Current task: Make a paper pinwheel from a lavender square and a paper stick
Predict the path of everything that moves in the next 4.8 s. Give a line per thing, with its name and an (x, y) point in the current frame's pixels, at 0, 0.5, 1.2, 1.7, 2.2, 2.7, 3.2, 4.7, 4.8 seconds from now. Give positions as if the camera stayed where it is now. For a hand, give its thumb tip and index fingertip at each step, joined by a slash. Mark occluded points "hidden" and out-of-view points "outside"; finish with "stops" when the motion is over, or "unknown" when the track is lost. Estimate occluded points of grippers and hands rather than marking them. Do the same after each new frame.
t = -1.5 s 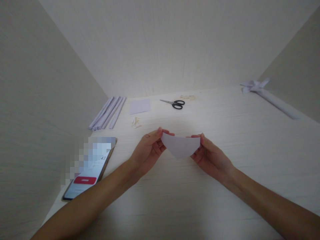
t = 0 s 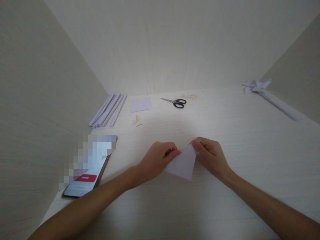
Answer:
lavender paper square with diagonal folds: (183, 163) (182, 171) (184, 166) (182, 155) (179, 176) (169, 167) (168, 146) (184, 152) (185, 155)
left hand: (181, 150)/(175, 160) (185, 156)/(179, 164) (186, 155)/(175, 162) (174, 150)/(167, 157) (177, 160)/(172, 167) (161, 151)/(153, 157) (152, 135)/(144, 143) (169, 143)/(167, 141) (179, 152)/(178, 147)
right hand: (192, 141)/(193, 153) (181, 155)/(183, 156) (192, 141)/(199, 156) (193, 140)/(196, 150) (183, 167)/(191, 176) (189, 162)/(201, 169) (201, 148)/(194, 147) (201, 136)/(207, 147) (197, 139)/(202, 151)

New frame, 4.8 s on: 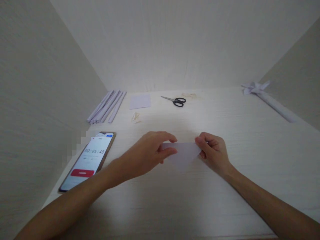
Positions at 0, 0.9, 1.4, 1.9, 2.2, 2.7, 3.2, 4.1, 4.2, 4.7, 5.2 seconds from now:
lavender paper square with diagonal folds: (182, 153) (181, 182) (183, 177) (181, 182) (161, 164) (183, 146) (184, 144) (182, 141) (183, 143) (184, 148) (189, 153)
left hand: (176, 149)/(176, 144) (177, 166)/(175, 176) (159, 156)/(151, 161) (180, 170)/(173, 174) (153, 151)/(143, 158) (175, 142)/(171, 152) (174, 146)/(180, 134) (173, 137)/(168, 152) (175, 139)/(170, 152) (180, 146)/(175, 158) (183, 155)/(179, 143)
right hand: (194, 137)/(200, 149) (179, 173)/(185, 177) (185, 167)/(195, 171) (181, 171)/(191, 175) (189, 160)/(198, 165) (190, 139)/(187, 144) (188, 141)/(187, 144) (187, 143)/(185, 142) (187, 141)/(185, 139) (185, 143)/(185, 143) (181, 152)/(182, 152)

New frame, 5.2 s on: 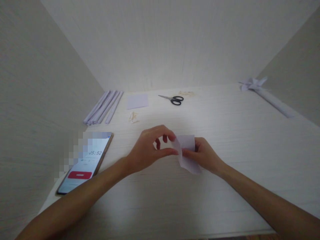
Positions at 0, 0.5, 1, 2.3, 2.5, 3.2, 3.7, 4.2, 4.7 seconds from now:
lavender paper square with diagonal folds: (186, 152) (187, 158) (188, 166) (175, 164) (177, 169) (183, 181) (183, 186) (182, 184) (179, 175)
left hand: (180, 154)/(176, 142) (177, 173)/(176, 177) (182, 178)/(181, 180) (175, 155)/(169, 155) (176, 159)/(169, 152) (182, 172)/(176, 164) (183, 173)/(177, 167) (182, 171)/(177, 166) (179, 161)/(173, 159)
right hand: (178, 151)/(179, 151) (177, 155)/(179, 158) (176, 156)/(179, 158) (176, 156)/(172, 157) (183, 152)/(178, 147) (189, 162)/(183, 157) (188, 166)/(185, 161) (187, 166)/(184, 160) (182, 161)/(180, 154)

